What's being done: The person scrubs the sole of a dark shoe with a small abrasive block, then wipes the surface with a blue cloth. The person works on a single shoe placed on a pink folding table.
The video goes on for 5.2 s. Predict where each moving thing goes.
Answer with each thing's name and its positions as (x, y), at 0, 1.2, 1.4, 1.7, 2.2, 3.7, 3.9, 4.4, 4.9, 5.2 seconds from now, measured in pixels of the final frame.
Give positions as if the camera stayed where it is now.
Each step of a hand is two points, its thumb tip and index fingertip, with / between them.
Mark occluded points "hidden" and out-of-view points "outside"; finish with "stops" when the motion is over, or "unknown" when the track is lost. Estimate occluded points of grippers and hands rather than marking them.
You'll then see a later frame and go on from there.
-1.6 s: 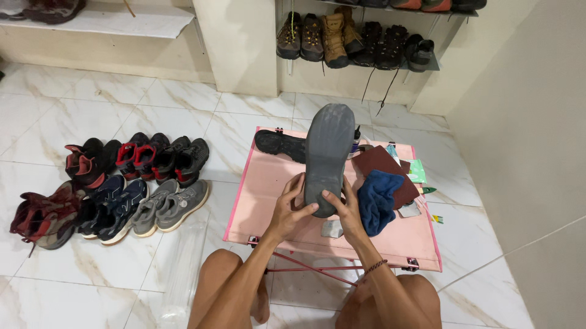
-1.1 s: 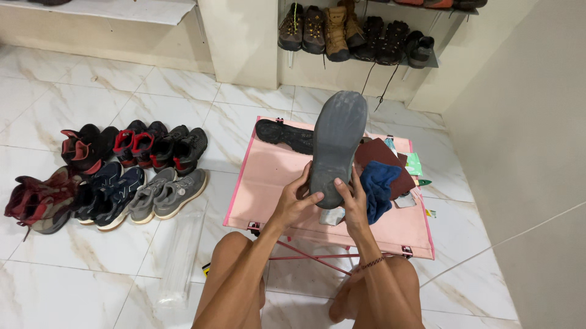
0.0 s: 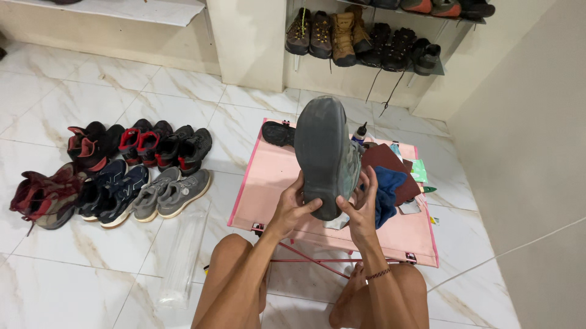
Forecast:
dark gray-soled shoe: (324, 157) (337, 183) (337, 182) (335, 182) (313, 183) (320, 198) (322, 188) (319, 195) stops
small gray-backed sandpaper piece: (337, 223) (337, 223) (337, 223) (337, 223) (337, 223) (330, 148) (331, 156) (332, 143) (337, 134) (338, 135)
left hand: (323, 201)/(311, 165) (337, 185)/(326, 155) (340, 174)/(328, 160) (349, 166)/(338, 144) (314, 143)/(300, 143) (337, 176)/(321, 151) (331, 175)/(317, 152) (328, 177)/(312, 155) (325, 176)/(308, 154) (327, 176)/(307, 154)
right hand: (335, 197)/(372, 166) (327, 208)/(347, 177) (328, 205)/(347, 173) (326, 205)/(346, 172) (359, 199)/(362, 196) (330, 144)/(333, 151) (325, 157)/(329, 164) (328, 142)/(330, 147) (322, 141)/(327, 146) (322, 139)/(326, 143)

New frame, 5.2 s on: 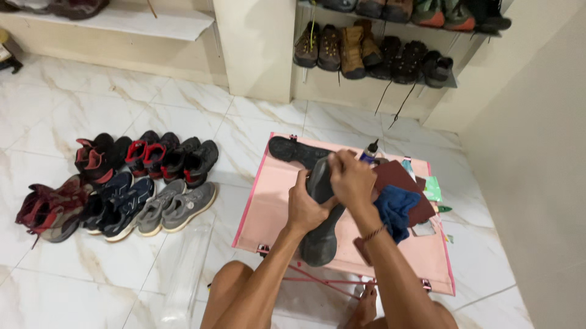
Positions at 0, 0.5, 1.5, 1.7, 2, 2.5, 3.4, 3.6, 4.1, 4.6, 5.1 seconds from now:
dark gray-soled shoe: (325, 214) (320, 212) (324, 213) (317, 213) (325, 215) (328, 217) (326, 214) (319, 216) (324, 217) (325, 218) (336, 225)
small gray-backed sandpaper piece: (348, 155) (326, 176) (357, 164) (362, 185) (359, 200) (360, 209) (356, 181) (333, 199) (351, 209) (332, 208) (361, 190)
left hand: (336, 197)/(315, 173) (330, 191)/(313, 174) (335, 201)/(312, 175) (329, 202)/(306, 174) (338, 205)/(317, 158) (337, 174)/(325, 165) (319, 174)/(328, 158) (309, 172)/(320, 158) (318, 173)/(326, 159) (318, 173)/(328, 160) (337, 180)/(348, 166)
right hand: (331, 157)/(335, 161) (320, 181)/(323, 188) (368, 156)/(362, 168) (373, 182)/(367, 189) (369, 195)/(357, 193) (357, 200)/(355, 198) (342, 176)/(353, 172) (323, 192)/(331, 192) (338, 205)/(344, 207) (321, 200)/(326, 201) (353, 178)/(360, 184)

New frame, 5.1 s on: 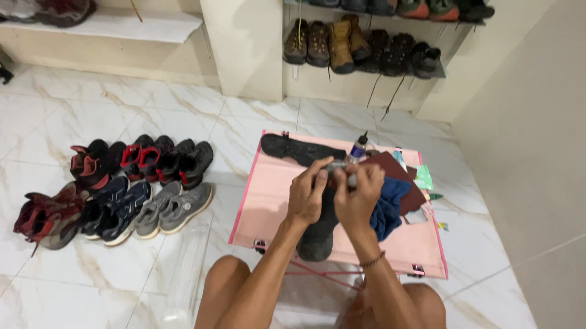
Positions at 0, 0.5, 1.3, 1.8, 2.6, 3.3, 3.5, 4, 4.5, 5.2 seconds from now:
dark gray-soled shoe: (324, 214) (322, 213) (318, 216) (328, 215) (333, 215) (331, 213) (330, 215) (327, 214) (327, 209) (334, 220)
small gray-backed sandpaper piece: (347, 179) (341, 185) (331, 192) (359, 180) (363, 181) (360, 186) (355, 189) (355, 199) (351, 203) (359, 188)
left hand: (323, 170)/(334, 157) (320, 170)/(332, 157) (319, 172)/(327, 159) (332, 175)/(337, 160) (334, 177)/(340, 160) (332, 172)/(337, 155) (329, 174)/(336, 158) (320, 170)/(329, 156) (319, 174)/(328, 160) (330, 184)/(340, 172)
right hand: (339, 168)/(347, 174) (330, 176)/(340, 180) (321, 191)/(330, 191) (359, 169)/(356, 173) (354, 168)/(361, 167) (348, 175)/(355, 175) (346, 176)/(351, 177) (345, 188)/(348, 191) (346, 193)/(348, 193) (355, 174)/(356, 172)

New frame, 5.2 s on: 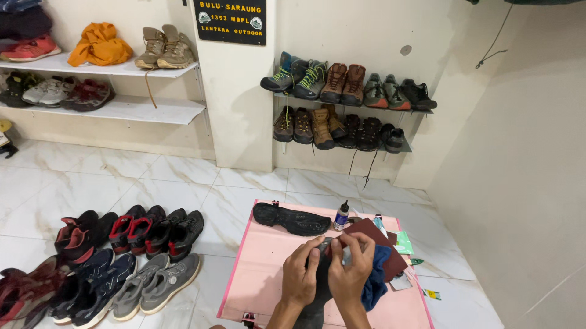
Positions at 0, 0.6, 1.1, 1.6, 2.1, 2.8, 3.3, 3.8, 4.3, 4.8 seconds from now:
dark gray-soled shoe: (321, 285) (321, 272) (323, 276) (318, 267) (311, 266) (316, 267) (307, 264) (315, 266) (306, 265) (311, 267)
small gray-backed sandpaper piece: (342, 253) (342, 249) (346, 241) (337, 246) (329, 245) (332, 243) (318, 255) (334, 240) (319, 248) (324, 242)
left hand: (316, 249)/(325, 238) (312, 232)/(320, 223) (319, 236)/(327, 228) (313, 232)/(321, 223) (302, 232)/(309, 236) (310, 231)/(313, 241) (296, 231)/(298, 245) (308, 232)/(306, 245) (298, 232)/(298, 244) (300, 234)/(300, 246)
right hand: (338, 240)/(339, 238) (338, 237)/(340, 235) (342, 228)/(344, 228) (331, 234)/(335, 232) (323, 232)/(326, 232) (326, 233)/(329, 232) (316, 249)/(317, 250) (333, 228)/(335, 231) (319, 240)/(318, 241) (326, 235)/(325, 234)

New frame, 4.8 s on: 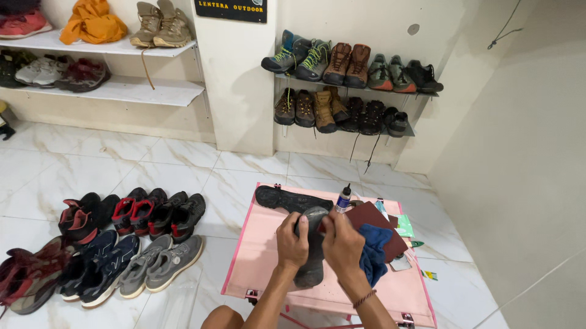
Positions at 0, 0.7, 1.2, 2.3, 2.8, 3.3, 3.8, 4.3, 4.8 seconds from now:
dark gray-soled shoe: (314, 249) (305, 244) (311, 247) (309, 244) (305, 249) (314, 250) (321, 223) (326, 218) (333, 224)
small gray-backed sandpaper piece: (327, 225) (311, 237) (325, 226) (317, 241) (314, 237) (328, 229) (338, 199) (341, 180) (353, 180)
left hand: (303, 217)/(303, 229) (292, 212)/(292, 227) (301, 214)/(300, 229) (300, 209)/(297, 224) (294, 215)/(294, 230) (305, 216)/(305, 230) (309, 179)/(313, 194) (316, 169)/(317, 183) (323, 172)/(327, 191)
right hand: (329, 218)/(328, 216) (312, 229)/(313, 231) (325, 216)/(326, 218) (318, 234)/(321, 238) (313, 227)/(316, 229) (327, 219)/(328, 223) (336, 190)/(339, 192) (341, 168)/(342, 171) (354, 167)/(356, 172)

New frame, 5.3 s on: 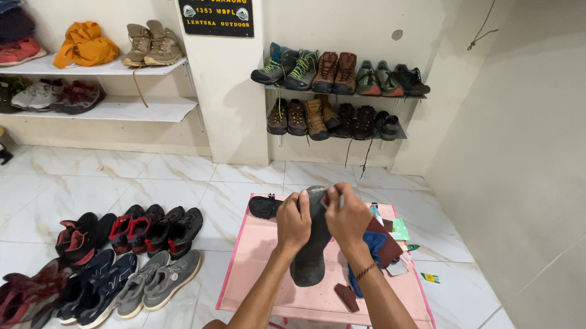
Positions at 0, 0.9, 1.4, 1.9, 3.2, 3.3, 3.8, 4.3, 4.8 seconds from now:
dark gray-soled shoe: (314, 238) (320, 241) (318, 243) (317, 246) (326, 250) (318, 253) stops
small gray-backed sandpaper piece: (331, 200) (333, 209) (331, 212) (322, 220) (346, 209) (328, 223) (326, 220) (326, 221) (340, 216)
left hand: (303, 190)/(307, 205) (313, 195)/(316, 211) (309, 196)/(313, 212) (309, 197)/(313, 215) (318, 207)/(320, 216) (310, 206)/(312, 220) (306, 204)/(309, 221) (310, 204)/(312, 225) (313, 207)/(311, 226)
right hand: (330, 189)/(333, 190) (332, 200)/(336, 203) (329, 201)/(331, 205) (319, 216)/(323, 218) (350, 198)/(350, 203) (331, 213)/(332, 215) (331, 209)/(331, 212) (329, 212)/(331, 214) (341, 204)/(342, 210)

